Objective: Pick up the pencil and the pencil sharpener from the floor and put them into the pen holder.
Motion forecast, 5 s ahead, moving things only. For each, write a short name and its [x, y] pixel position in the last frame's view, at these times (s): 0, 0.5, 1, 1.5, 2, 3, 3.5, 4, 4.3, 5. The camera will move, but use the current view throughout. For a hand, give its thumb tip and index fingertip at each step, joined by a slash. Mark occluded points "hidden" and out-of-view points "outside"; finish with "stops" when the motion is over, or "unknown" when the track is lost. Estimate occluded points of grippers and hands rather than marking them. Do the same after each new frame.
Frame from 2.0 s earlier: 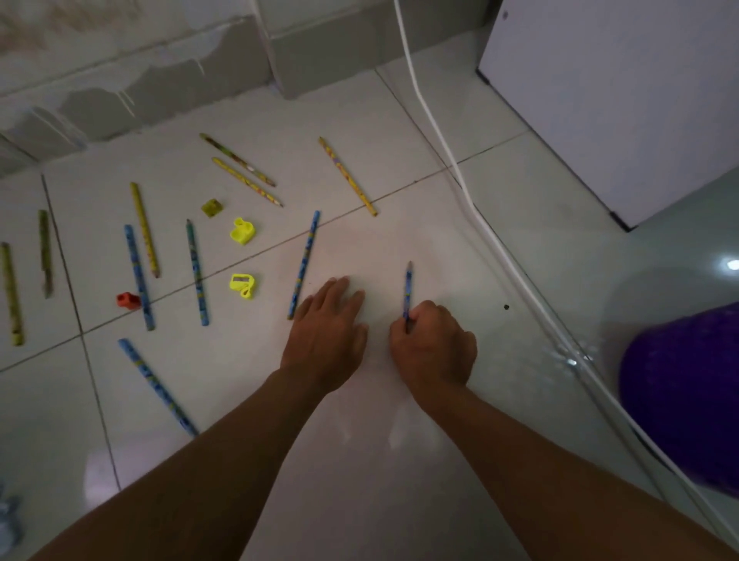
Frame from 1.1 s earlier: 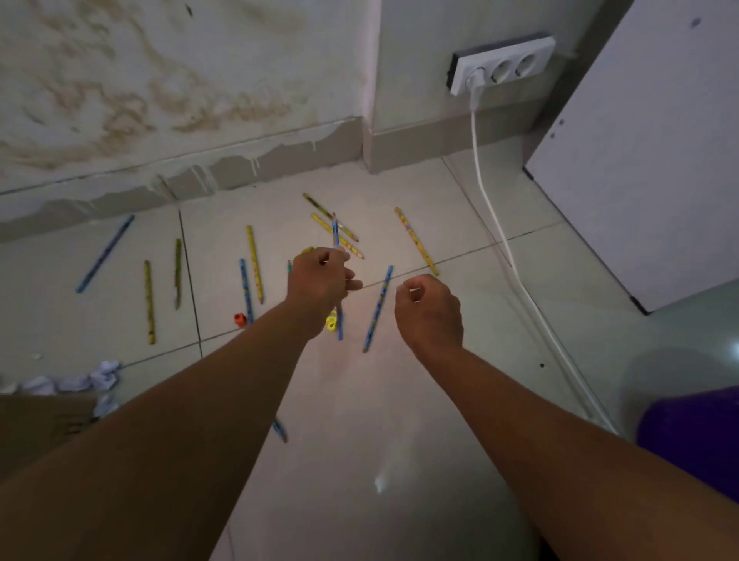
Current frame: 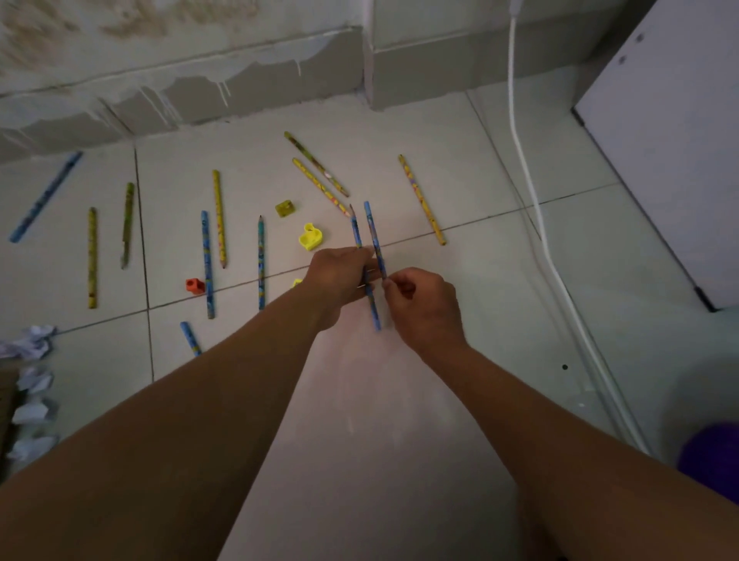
blue patterned pencil: [365, 268] [354, 250] [376, 232] hidden hidden hidden hidden hidden hidden hidden
blue patterned pencil: [380, 260] [358, 248] [370, 234] hidden hidden hidden hidden hidden hidden hidden
yellow-orange patterned pencil: [423, 200] [423, 200] [418, 192] [296, 178] [273, 207] [268, 206] [265, 208] hidden hidden hidden
green-yellow patterned pencil: [316, 164] [316, 164] [316, 164] [316, 164] [316, 164] [273, 184] [254, 210] hidden hidden hidden
yellow patterned pencil: [322, 187] [322, 187] [322, 187] [322, 187] [322, 187] [322, 187] [322, 187] [318, 193] [223, 204] [178, 304]
bunch of colorful pencils: hidden [355, 251] [370, 235] [302, 210] [284, 218] [270, 204] [264, 212] [246, 253] [210, 242] [174, 309]
left hand: [374, 249]/[380, 256] [359, 229]/[370, 229] [372, 210]/[389, 214] [319, 160]/[322, 189] [265, 183]/[288, 199] [277, 150]/[281, 182] [247, 177]/[274, 196] [259, 198]/[268, 229] [222, 179]/[231, 224] [162, 260]/[188, 286]
right hand: [387, 280]/[387, 288] [426, 238]/[424, 238] [443, 213]/[441, 216] [337, 212]/[338, 217] [336, 182]/[333, 194] [311, 214]/[310, 214] [322, 195]/[321, 202] [343, 205]/[343, 208] [264, 231]/[263, 232] [242, 269]/[264, 266]

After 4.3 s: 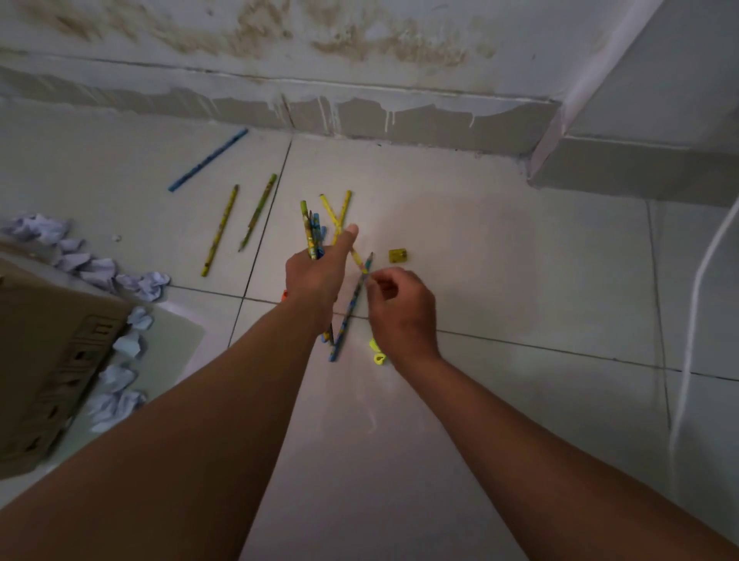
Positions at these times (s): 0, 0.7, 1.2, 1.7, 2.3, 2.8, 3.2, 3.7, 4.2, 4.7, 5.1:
yellow patterned pencil: [344, 234] [268, 309] hidden hidden hidden hidden hidden hidden hidden hidden hidden
teal patterned pencil: [351, 307] [351, 306] [330, 296] [221, 353] hidden hidden hidden hidden hidden hidden hidden
blue patterned pencil: [259, 338] [259, 338] [259, 338] [259, 338] [287, 377] [254, 283] [282, 238] hidden hidden hidden hidden
yellow patterned pencil: [343, 217] [343, 217] [343, 217] [343, 217] [343, 217] [343, 217] [343, 217] [343, 217] [296, 212] [279, 235] hidden
bunch of colorful pencils: [319, 273] [263, 320] [241, 340] [200, 358] [189, 392] [202, 287] [239, 227] [273, 244] [269, 227] [265, 232] [255, 231]
left hand: [355, 221]/[344, 262] [272, 271]/[283, 303] [270, 288]/[275, 321] [215, 305]/[224, 340] [209, 337]/[214, 369] [237, 237]/[242, 262] [255, 189]/[261, 213] [285, 220]/[296, 223] [311, 191]/[299, 219] [273, 208]/[285, 215] [268, 208]/[274, 212]
right hand: [371, 281]/[369, 281] [334, 304]/[355, 305] [321, 307]/[335, 303] [227, 365]/[229, 367] [262, 376]/[280, 374] [231, 279]/[229, 284] [328, 231]/[327, 235] [320, 259]/[338, 261] [294, 252]/[293, 254] [305, 245]/[319, 255] [313, 246]/[324, 252]

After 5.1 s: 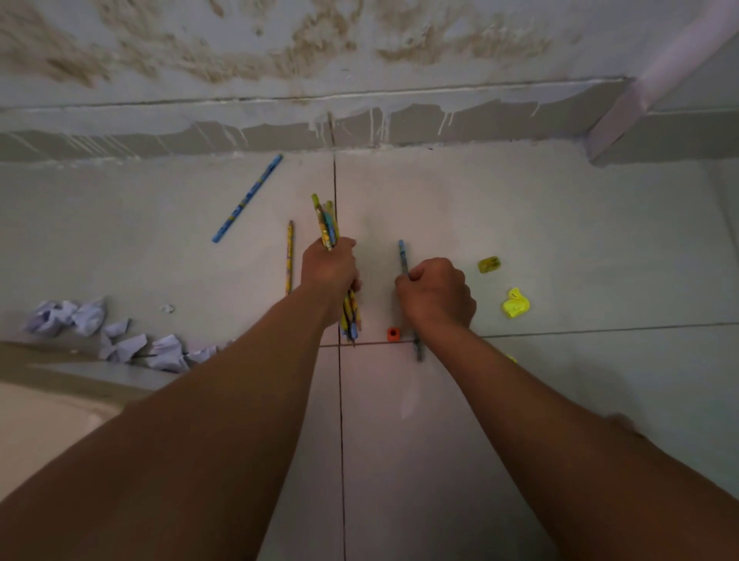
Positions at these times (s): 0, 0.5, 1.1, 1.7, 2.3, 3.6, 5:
blue patterned pencil: [411, 300] [306, 272] hidden hidden hidden hidden hidden
green-yellow patterned pencil: [325, 242] [325, 242] [323, 250] [248, 281] hidden hidden hidden
yellow patterned pencil: [289, 265] [289, 265] [289, 265] [289, 265] [259, 272] hidden hidden
blue patterned pencil: [247, 198] [247, 198] [247, 198] [247, 198] [247, 198] [272, 210] [404, 266]
bunch of colorful pencils: [337, 271] [287, 260] [244, 286] [243, 285] [234, 289] [238, 279] [389, 290]
left hand: [347, 243]/[354, 246] [314, 209]/[314, 234] [249, 232]/[252, 260] [244, 232]/[254, 259] [260, 221]/[258, 262] [269, 240]/[260, 251] [428, 261]/[408, 281]
right hand: [403, 274]/[411, 276] [313, 239]/[306, 245] [323, 259]/[333, 257] [288, 260]/[297, 275] [257, 273]/[256, 276] [258, 201]/[258, 206] [448, 296]/[444, 295]

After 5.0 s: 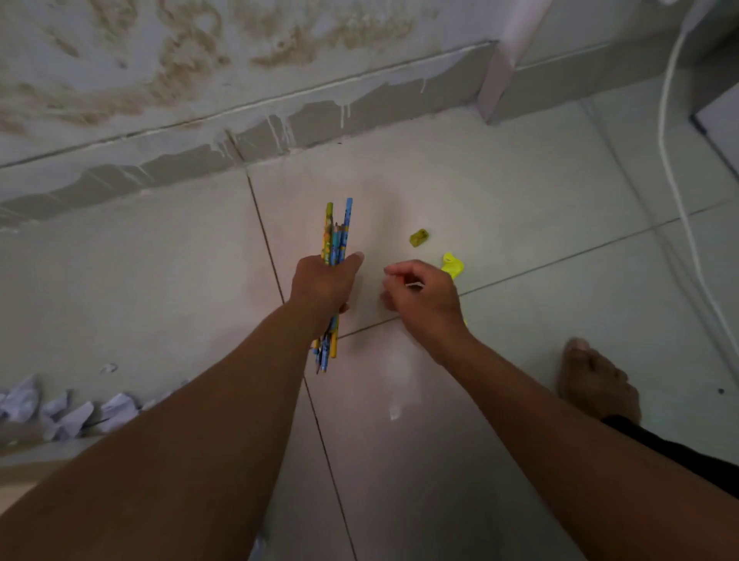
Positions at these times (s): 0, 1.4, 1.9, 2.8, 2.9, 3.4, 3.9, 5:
bunch of colorful pencils: [331, 286] [386, 287] [379, 280] [362, 276] [365, 277] [450, 209] hidden hidden
bright yellow pencil sharpener: [451, 265] [451, 265] [457, 267] [429, 252] [431, 249] [587, 175] hidden hidden
olive green pencil sharpener: [418, 237] [418, 237] [418, 237] [421, 240] [424, 239] [561, 148] hidden hidden
left hand: [361, 249]/[348, 273] [419, 252]/[408, 273] [411, 242]/[399, 264] [389, 236]/[381, 258] [394, 236]/[386, 259] [501, 156]/[501, 177] unknown
right hand: [387, 277]/[383, 277] [505, 244]/[493, 256] [447, 270]/[463, 265] [422, 244]/[417, 233] [422, 243]/[426, 238] [561, 136]/[550, 153] unknown

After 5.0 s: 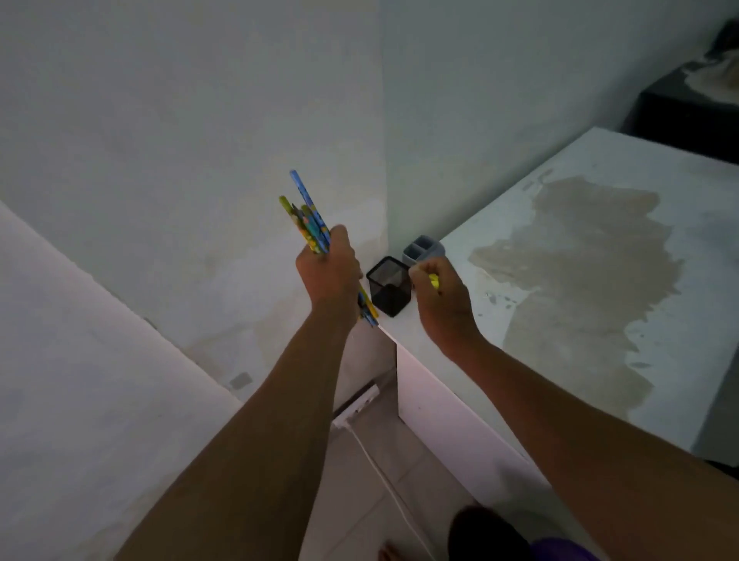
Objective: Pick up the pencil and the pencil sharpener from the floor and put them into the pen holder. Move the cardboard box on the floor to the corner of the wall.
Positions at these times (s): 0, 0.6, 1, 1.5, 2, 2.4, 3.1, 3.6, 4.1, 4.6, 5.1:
bunch of colorful pencils: [331, 257] [358, 244] [365, 251] [365, 277] [380, 269] [377, 269] [376, 269] [376, 269] hidden hidden hidden
bright yellow pencil sharpener: [434, 281] [412, 245] [404, 237] [403, 240] [408, 241] hidden hidden hidden hidden hidden hidden
left hand: [344, 234]/[340, 249] [364, 221]/[367, 237] [368, 226]/[377, 240] [373, 253]/[376, 263] [359, 244]/[381, 251] [357, 244]/[381, 251] [363, 241]/[372, 262] [256, 316]/[237, 305] outside outside outside
right hand: [418, 272]/[418, 277] [397, 244]/[396, 247] [393, 236]/[392, 237] [393, 240]/[392, 241] [398, 244]/[396, 243] [399, 244]/[391, 249] [386, 247]/[379, 244] [291, 315]/[279, 294] outside outside outside

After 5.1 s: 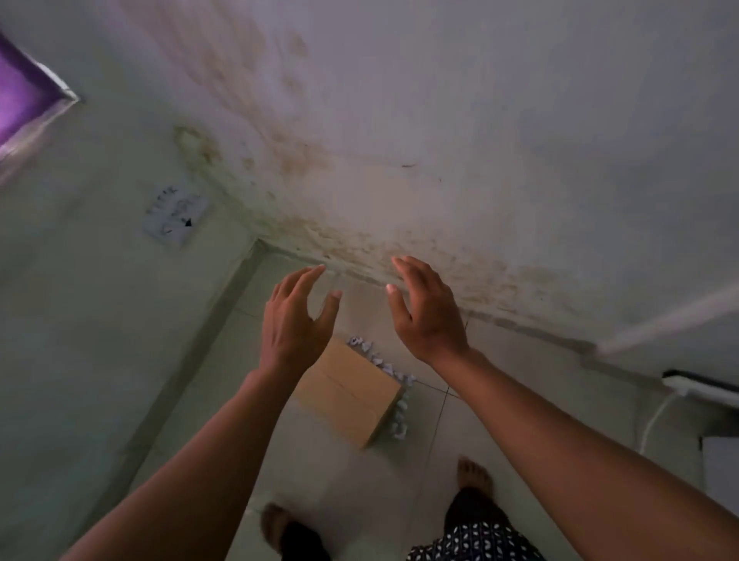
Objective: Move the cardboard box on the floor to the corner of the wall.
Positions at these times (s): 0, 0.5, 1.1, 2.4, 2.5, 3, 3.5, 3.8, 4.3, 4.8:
brown cardboard box: [350, 391] [350, 391] [350, 391] [301, 352] [287, 341] [246, 284] [239, 278] [248, 279] [263, 285] [267, 287]
left hand: [336, 292]/[321, 267] [298, 339]/[301, 316] [337, 367]/[334, 352] [238, 333]/[216, 308] [214, 320]/[189, 296] [153, 259]/[117, 252] [157, 247]/[124, 257] [178, 250]/[146, 262] [227, 269]/[202, 282] [248, 279]/[227, 292]
right hand: [393, 286]/[396, 260] [351, 349]/[371, 333] [369, 386]/[392, 381] [281, 353]/[314, 338] [262, 336]/[297, 318] [213, 249]/[244, 216] [207, 223]/[223, 190] [217, 222]/[227, 194] [250, 247]/[254, 226] [265, 261]/[266, 244]

